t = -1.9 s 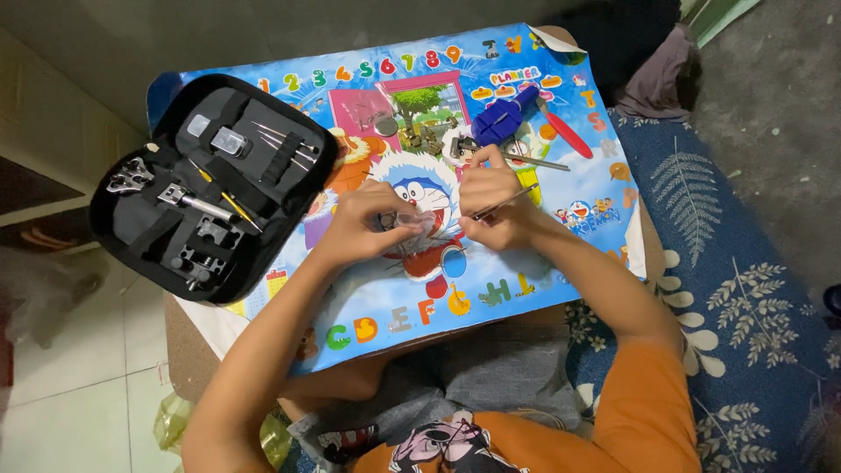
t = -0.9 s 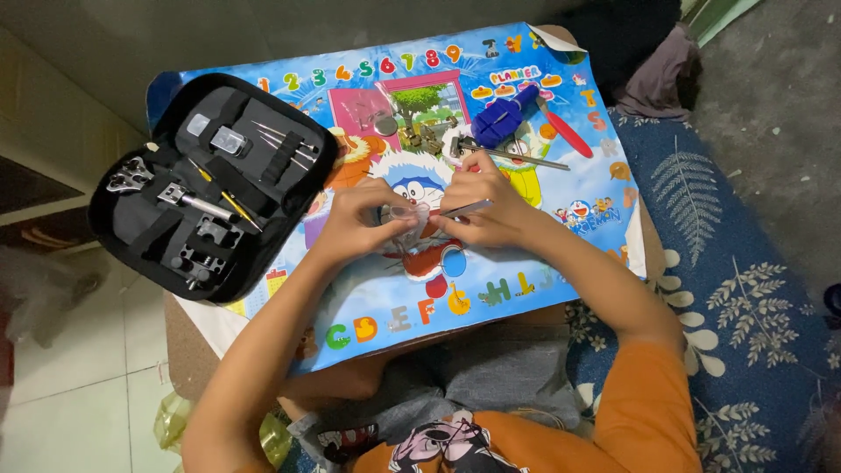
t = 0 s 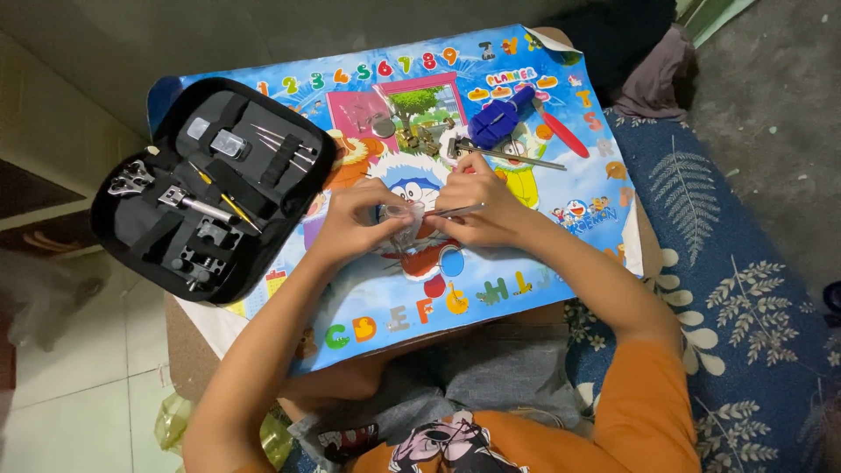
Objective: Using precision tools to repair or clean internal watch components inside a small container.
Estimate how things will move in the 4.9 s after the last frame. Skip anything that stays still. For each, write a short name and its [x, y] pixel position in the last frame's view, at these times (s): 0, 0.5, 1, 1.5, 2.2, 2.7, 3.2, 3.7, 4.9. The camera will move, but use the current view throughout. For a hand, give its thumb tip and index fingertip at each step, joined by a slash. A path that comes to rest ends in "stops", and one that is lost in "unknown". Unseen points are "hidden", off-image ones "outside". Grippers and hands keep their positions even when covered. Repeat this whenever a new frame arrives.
metal tweezers: [453, 212] [455, 209] [463, 204] [490, 186] [489, 214] [465, 202] [460, 205] [464, 205] [513, 211]
right hand: [421, 219]/[447, 220] [424, 216]/[447, 222] [424, 217]/[447, 226] [440, 181]/[450, 201] [438, 209]/[448, 225] [435, 200]/[462, 216] [436, 208]/[462, 220] [440, 199]/[458, 213] [453, 216]/[468, 227]

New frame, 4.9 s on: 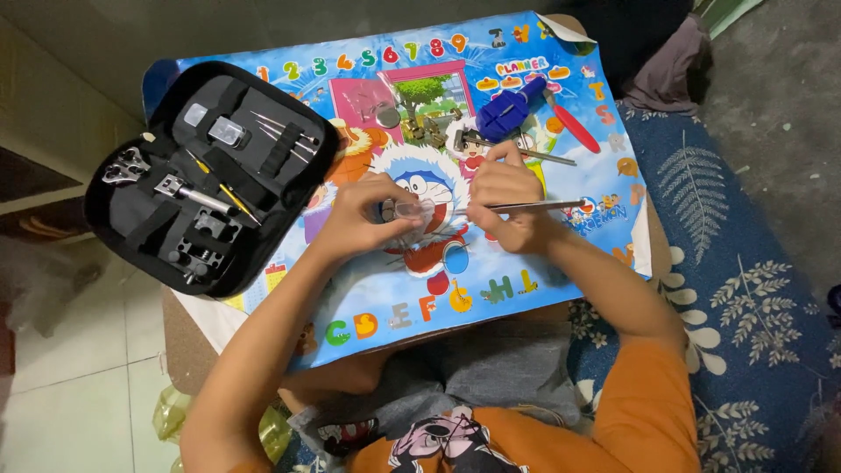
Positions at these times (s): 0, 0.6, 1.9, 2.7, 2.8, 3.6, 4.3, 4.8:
metal tweezers: [520, 206] [471, 219] [493, 223] [480, 218] [482, 214] [484, 191] [478, 221] [452, 231]
left hand: [418, 223]/[416, 208] [416, 219]/[414, 206] [422, 230]/[418, 213] [421, 225]/[419, 218] [421, 221]/[417, 216] [417, 213]/[412, 209] [418, 205]/[409, 201] [412, 195]/[411, 199]
right hand: [459, 211]/[474, 223] [436, 231]/[459, 230] [439, 220]/[449, 223] [433, 217]/[451, 232] [433, 212]/[452, 227] [447, 191]/[454, 217] [441, 247]/[474, 254] [426, 237]/[453, 240]

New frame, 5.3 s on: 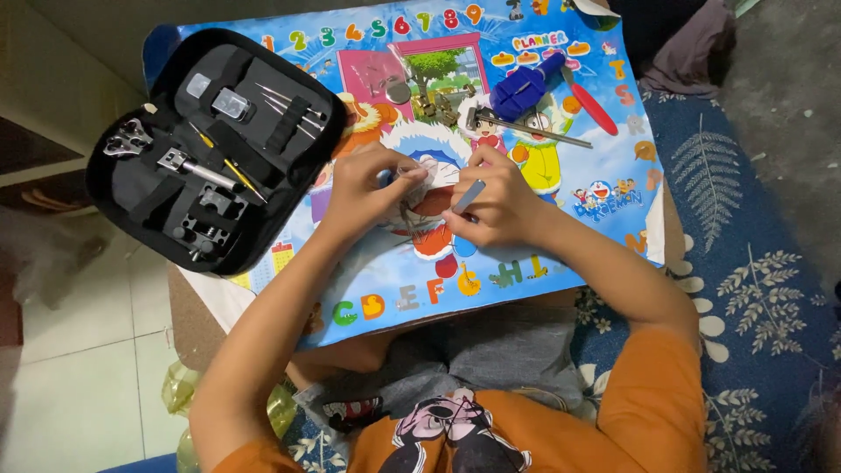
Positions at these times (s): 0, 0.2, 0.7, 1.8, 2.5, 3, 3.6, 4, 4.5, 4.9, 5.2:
metal tweezers: [467, 198] [467, 197] [465, 194] [492, 179] [499, 191] [521, 213] [467, 238] [464, 235] [515, 161] [502, 174] [524, 171]
small clear plastic container: [415, 173] [415, 174] [417, 174] [416, 180] [425, 196] [421, 191] [416, 191] [416, 188] [420, 196] stops
left hand: [422, 172]/[418, 170] [424, 171]/[419, 170] [424, 173]/[420, 170] [428, 178]/[422, 176] [429, 197]/[424, 190] [427, 189]/[422, 184] [421, 186]/[420, 182] [420, 184]/[423, 177] [424, 196]/[423, 187] stops
right hand: [439, 212]/[462, 216] [439, 212]/[459, 214] [440, 208]/[460, 211] [450, 195]/[476, 214] [457, 180]/[462, 198] [464, 207]/[478, 212] [443, 247]/[460, 239] [440, 240]/[455, 238] [477, 169]/[485, 204] [459, 176]/[458, 201] [473, 190]/[495, 205]

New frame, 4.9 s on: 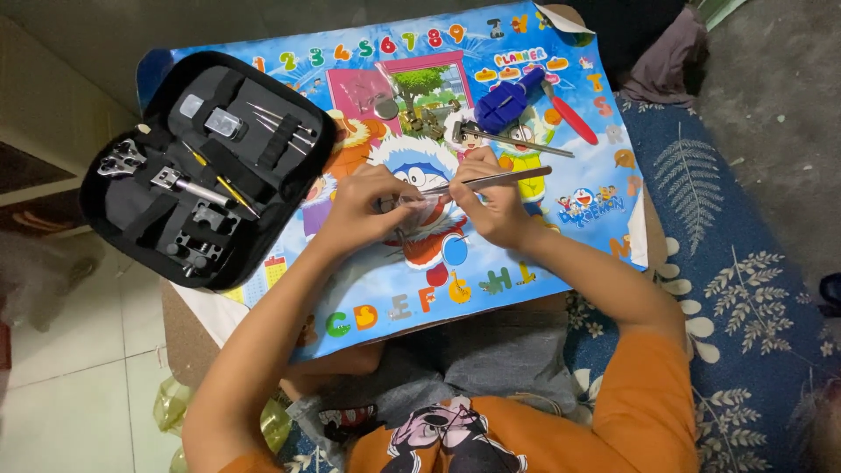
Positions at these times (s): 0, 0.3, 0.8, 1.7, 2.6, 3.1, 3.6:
metal tweezers: [491, 180] [513, 177] [470, 214] [470, 219] [501, 168] [494, 198] [499, 225]
small clear plastic container: [414, 206] [416, 202] [414, 198] [413, 197] [416, 206] [420, 212] [426, 222]
left hand: [421, 206]/[418, 198] [421, 207]/[418, 196] [419, 207]/[417, 192] [419, 206]/[416, 191] [423, 218]/[418, 200] [427, 222]/[424, 202] [425, 223]/[427, 221]
right hand: [450, 183]/[449, 207] [464, 196]/[486, 210] [448, 233]/[473, 230] [448, 237]/[466, 229] [461, 198]/[477, 226] [445, 197]/[464, 215] [461, 219]/[468, 223]

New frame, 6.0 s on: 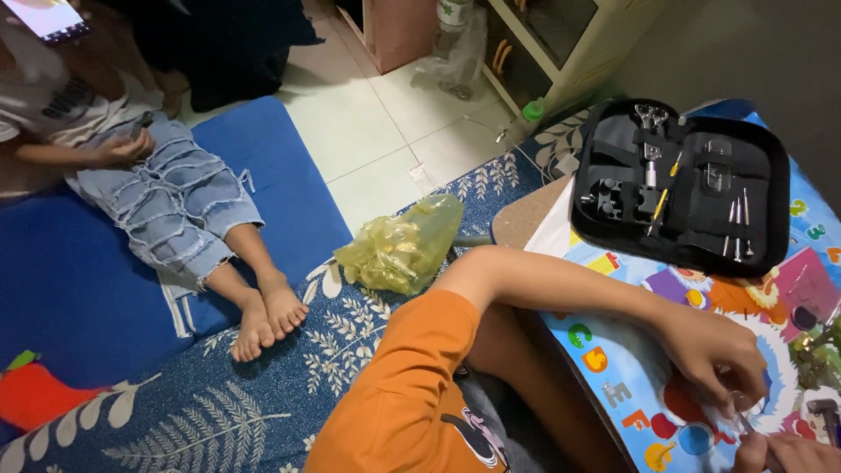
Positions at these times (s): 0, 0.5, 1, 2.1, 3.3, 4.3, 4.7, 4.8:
metal tweezers: hidden [752, 438] [759, 452] outside [738, 462] stops
left hand: [724, 414]/[723, 406] [724, 418]/[724, 410] [723, 416]/[721, 409] [710, 407]/[734, 413] stops

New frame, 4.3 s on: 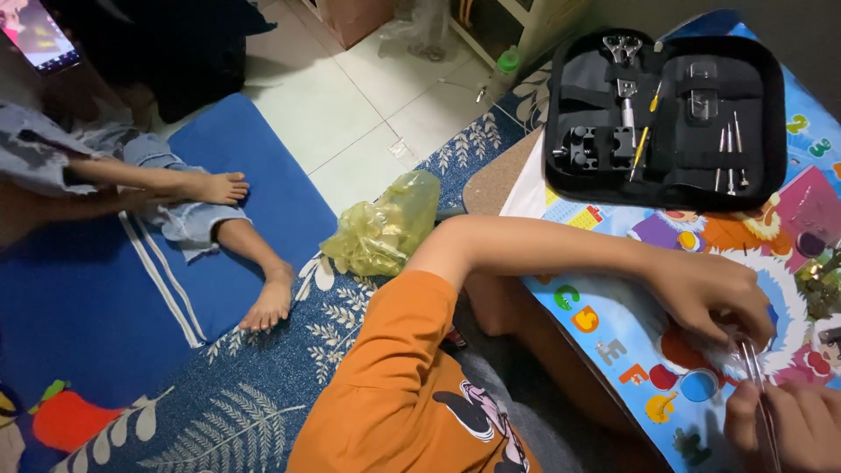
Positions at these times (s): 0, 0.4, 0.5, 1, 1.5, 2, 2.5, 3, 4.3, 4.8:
metal tweezers: [761, 401] [761, 399] [763, 399] [785, 401] outside outside [806, 371] [801, 382] [823, 390] outside
small clear plastic container: [737, 347] [739, 346] [741, 346] [754, 275] [748, 214] [760, 221] [787, 242] [805, 247] [806, 255] [811, 289]
left hand: [720, 349]/[743, 353] [719, 345]/[744, 347] [721, 345]/[745, 346] [756, 286]/[768, 283] [756, 240]/[764, 222] [768, 253]/[776, 225] [793, 273]/[804, 249] [798, 274]/[813, 256] [803, 279]/[817, 263] [807, 310]/[824, 295]
right hand: [754, 383]/[757, 397] [754, 382]/[758, 396] [757, 382]/[762, 394] [781, 353]/[777, 362] outside outside [795, 323]/[798, 344] [792, 331]/[796, 362] [812, 337]/[805, 367] outside

